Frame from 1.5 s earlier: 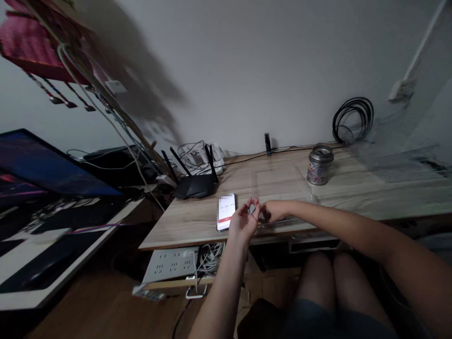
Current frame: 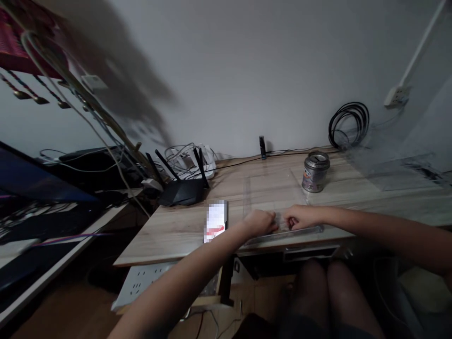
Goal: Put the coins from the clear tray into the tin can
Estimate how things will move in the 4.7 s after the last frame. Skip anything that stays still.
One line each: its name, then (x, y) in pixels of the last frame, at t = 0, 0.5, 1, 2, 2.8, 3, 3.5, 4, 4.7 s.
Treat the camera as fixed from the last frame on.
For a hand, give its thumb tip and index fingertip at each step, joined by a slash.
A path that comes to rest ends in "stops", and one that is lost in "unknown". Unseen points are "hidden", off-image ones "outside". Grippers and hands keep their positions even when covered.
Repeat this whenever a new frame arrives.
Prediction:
small silver coin: (288, 221) (319, 150) hidden hidden hidden hidden hidden hidden hidden
small silver coin: hidden hidden hidden (264, 208) (264, 209) (264, 210) (266, 213) (265, 211) (282, 178)
small silver coin: hidden hidden hidden hidden (266, 203) (267, 205) (279, 195) (314, 154) hidden
small silver coin: hidden hidden hidden (276, 225) (316, 155) hidden hidden hidden hidden
left hand: (278, 229)/(272, 225) (276, 227)/(271, 225) (275, 209)/(273, 211) (265, 207)/(264, 197) (266, 206)/(265, 196) (265, 204)/(268, 197) (262, 201)/(273, 198) (261, 201)/(271, 196) (267, 202)/(274, 199)
right hand: (296, 231)/(290, 231) (316, 153)/(317, 154) (297, 172)/(295, 171) (289, 235)/(276, 227) (315, 156)/(314, 156) (316, 157)/(316, 155) (280, 192)/(278, 192) (313, 156)/(314, 155) (286, 177)/(285, 179)

